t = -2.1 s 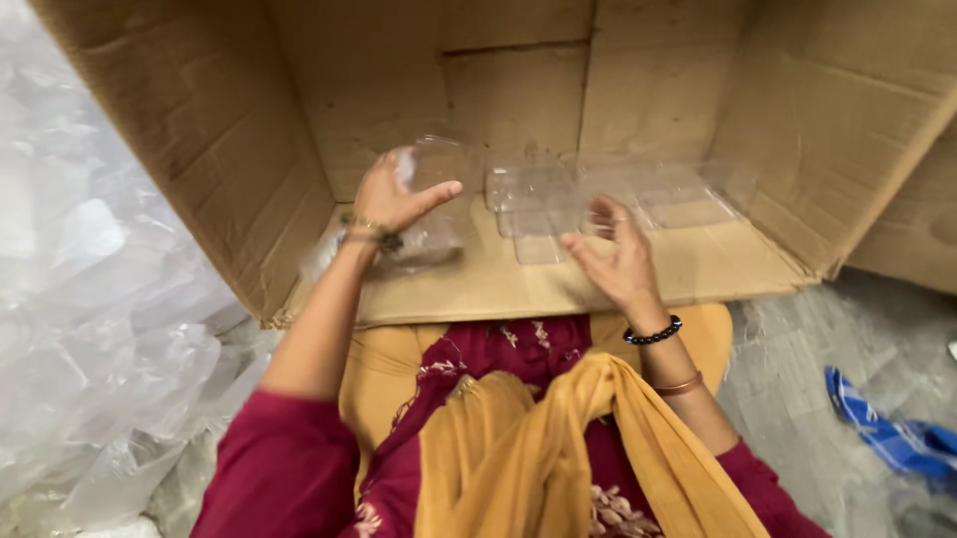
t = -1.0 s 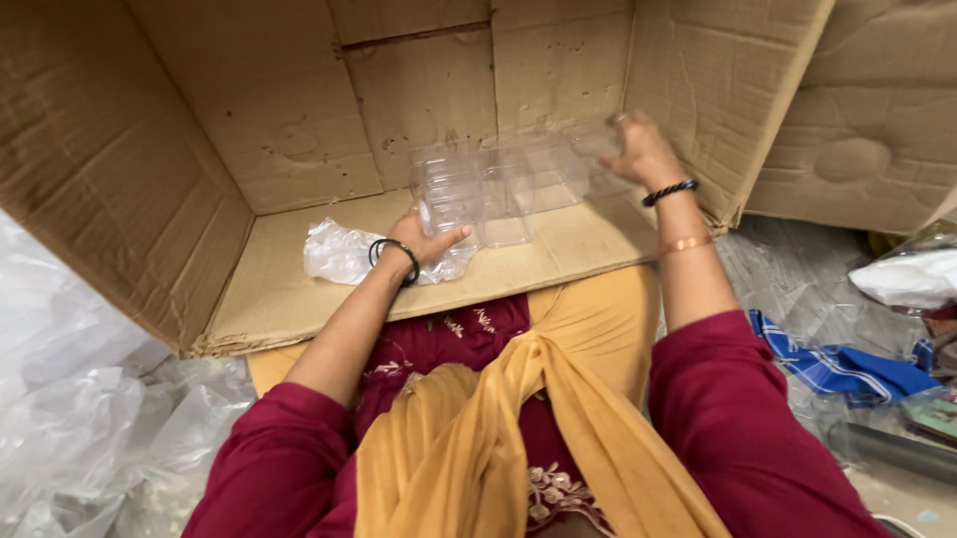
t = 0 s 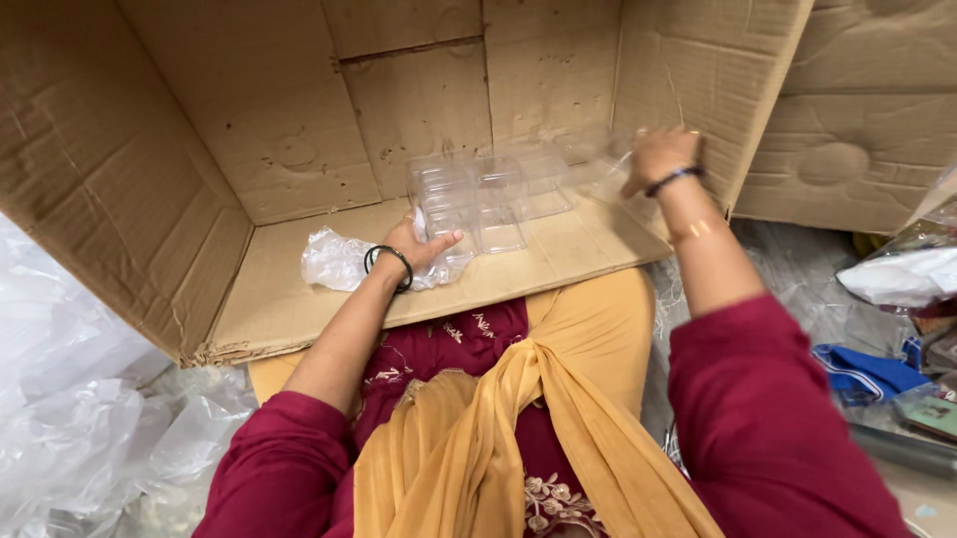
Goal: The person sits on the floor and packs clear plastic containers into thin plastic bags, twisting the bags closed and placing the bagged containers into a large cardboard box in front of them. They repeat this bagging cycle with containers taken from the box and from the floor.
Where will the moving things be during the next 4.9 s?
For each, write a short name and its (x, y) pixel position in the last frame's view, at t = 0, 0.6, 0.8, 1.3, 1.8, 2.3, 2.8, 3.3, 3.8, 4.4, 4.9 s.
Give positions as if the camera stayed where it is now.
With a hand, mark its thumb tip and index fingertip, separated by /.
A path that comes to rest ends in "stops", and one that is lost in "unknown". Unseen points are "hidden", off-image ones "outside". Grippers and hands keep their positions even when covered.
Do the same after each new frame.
clear plastic container: (604, 167) (582, 149) (552, 149) hidden hidden hidden hidden hidden hidden hidden hidden
bunch of thin plastic bags: (363, 260) (359, 262) (354, 267) (360, 260) (383, 307) (398, 308) (403, 339) (410, 364) (420, 376) (444, 307) (422, 352)
clear plastic container: hidden hidden hidden hidden hidden hidden hidden hidden (439, 269) (489, 241) (442, 283)
left hand: (459, 238)/(430, 216) (456, 241)/(436, 228) (455, 242)/(433, 225) (457, 239)/(431, 225) (343, 235)/(365, 223) (355, 267)/(355, 276) (404, 280)/(416, 270) (390, 315)/(395, 308) (389, 340)/(398, 336) (442, 233)/(450, 225) (392, 248)/(403, 248)
right hand: (620, 204)/(645, 135) (593, 153)/(596, 113) (579, 186)/(572, 129) (596, 190)/(635, 170) (440, 265)/(448, 221) (455, 278)/(470, 280) (397, 417)/(403, 412) (415, 301)/(413, 299) (426, 320)/(421, 325) (532, 221)/(528, 220) (471, 261)/(439, 246)

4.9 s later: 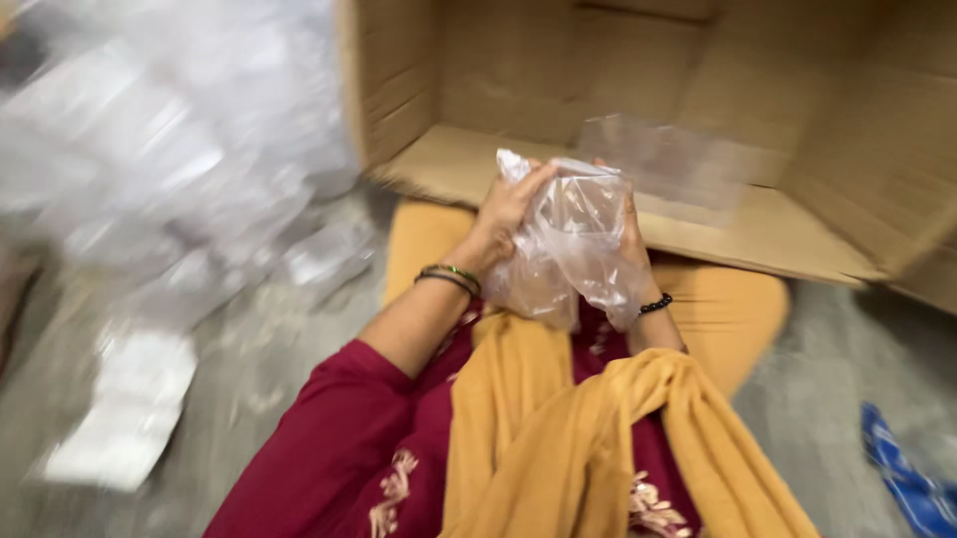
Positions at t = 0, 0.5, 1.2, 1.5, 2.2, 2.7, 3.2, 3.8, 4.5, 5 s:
bunch of thin plastic bags: (531, 269) (416, 346) (362, 296) (436, 225) (518, 251) (536, 250) (536, 264) (532, 286) (553, 197) (401, 314)
clear plastic container: (583, 209) (444, 284) (304, 229) stops
clear plastic container: hidden hidden hidden hidden (609, 158) (609, 158) (609, 158) (609, 158) (605, 157) (421, 260)
left hand: (549, 169)/(554, 177) (390, 278)/(419, 274) (318, 226)/(344, 219) (373, 142)/(410, 143) (523, 199)/(521, 195) (554, 190)/(545, 181) (557, 197)/(557, 195) (539, 239)/(556, 247) (604, 142)/(612, 143) (387, 250)/(411, 244)
right hand: (622, 196)/(597, 175) (449, 255)/(453, 257) (423, 250)/(425, 224) (456, 218)/(463, 193) (549, 202)/(553, 190) (585, 198)/(581, 199) (592, 206)/(588, 207) (590, 232)/(580, 243) (638, 121)/(637, 129) (444, 229)/(444, 233)

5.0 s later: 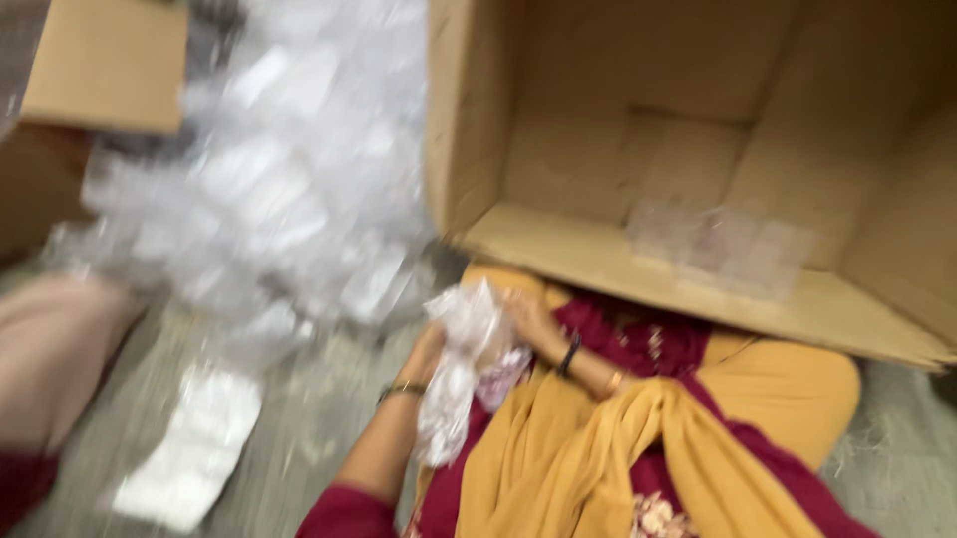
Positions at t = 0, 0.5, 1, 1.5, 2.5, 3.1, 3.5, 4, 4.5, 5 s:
bunch of thin plastic bags: (456, 374) (429, 435) (396, 346) (511, 295) (556, 302) (584, 335) (642, 271) (473, 336) (513, 374) (378, 244)
clear plastic container: (481, 321) (472, 350) (372, 264) (372, 264) (372, 264) (372, 264) (372, 264) (372, 264) (372, 264) hidden
clear plastic container: hidden (656, 231) (656, 231) (656, 231) (656, 231) (656, 231) (682, 242) (523, 325) (516, 373) (378, 244)
left hand: (449, 311)/(471, 307) (427, 327)/(446, 327) (392, 284)/(380, 288) (502, 243)/(519, 244) (584, 272)/(570, 287) (597, 275)/(607, 278) (698, 217)/(699, 220) (481, 293)/(501, 293) (490, 331)/(500, 337) (328, 239)/(339, 278)
right hand: (502, 294)/(500, 299) (485, 322)/(484, 314) (490, 313)/(492, 290) (536, 298)/(537, 271) (613, 278)/(613, 280) (697, 313)/(694, 305) (728, 215)/(731, 236) (569, 295)/(566, 311) (511, 299)/(522, 302) (432, 281)/(442, 278)

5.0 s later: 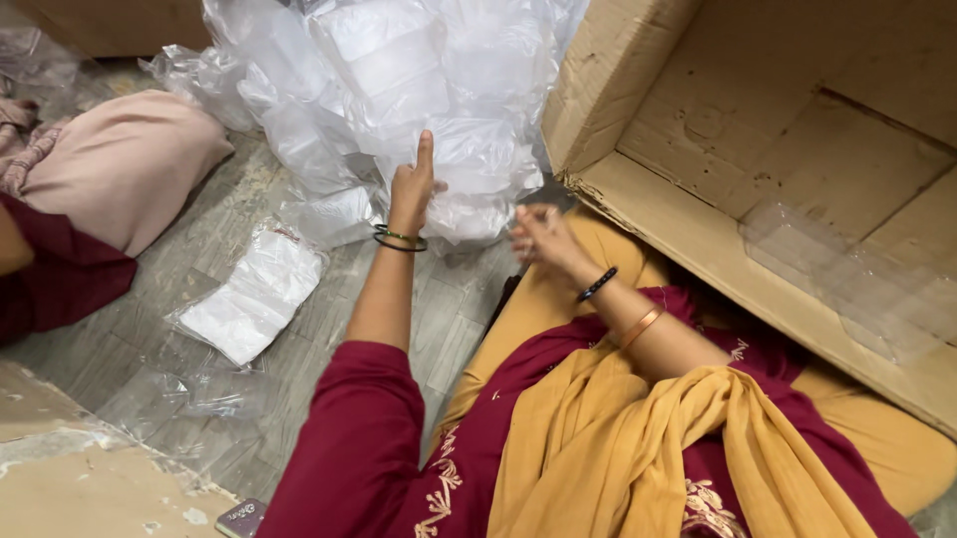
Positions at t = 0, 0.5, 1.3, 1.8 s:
clear plastic container: (471, 157) (483, 169) (493, 112) hidden
heap of bagged clear containers: (419, 97) (431, 96) (440, 43) outside
left hand: (429, 136)/(424, 180) (399, 146)/(345, 138) (443, 140)/(393, 148) (475, 38)/(419, 57)
right hand: (520, 214)/(527, 214) (500, 217)/(519, 234) (504, 135)/(478, 143) (533, 42)/(502, 48)

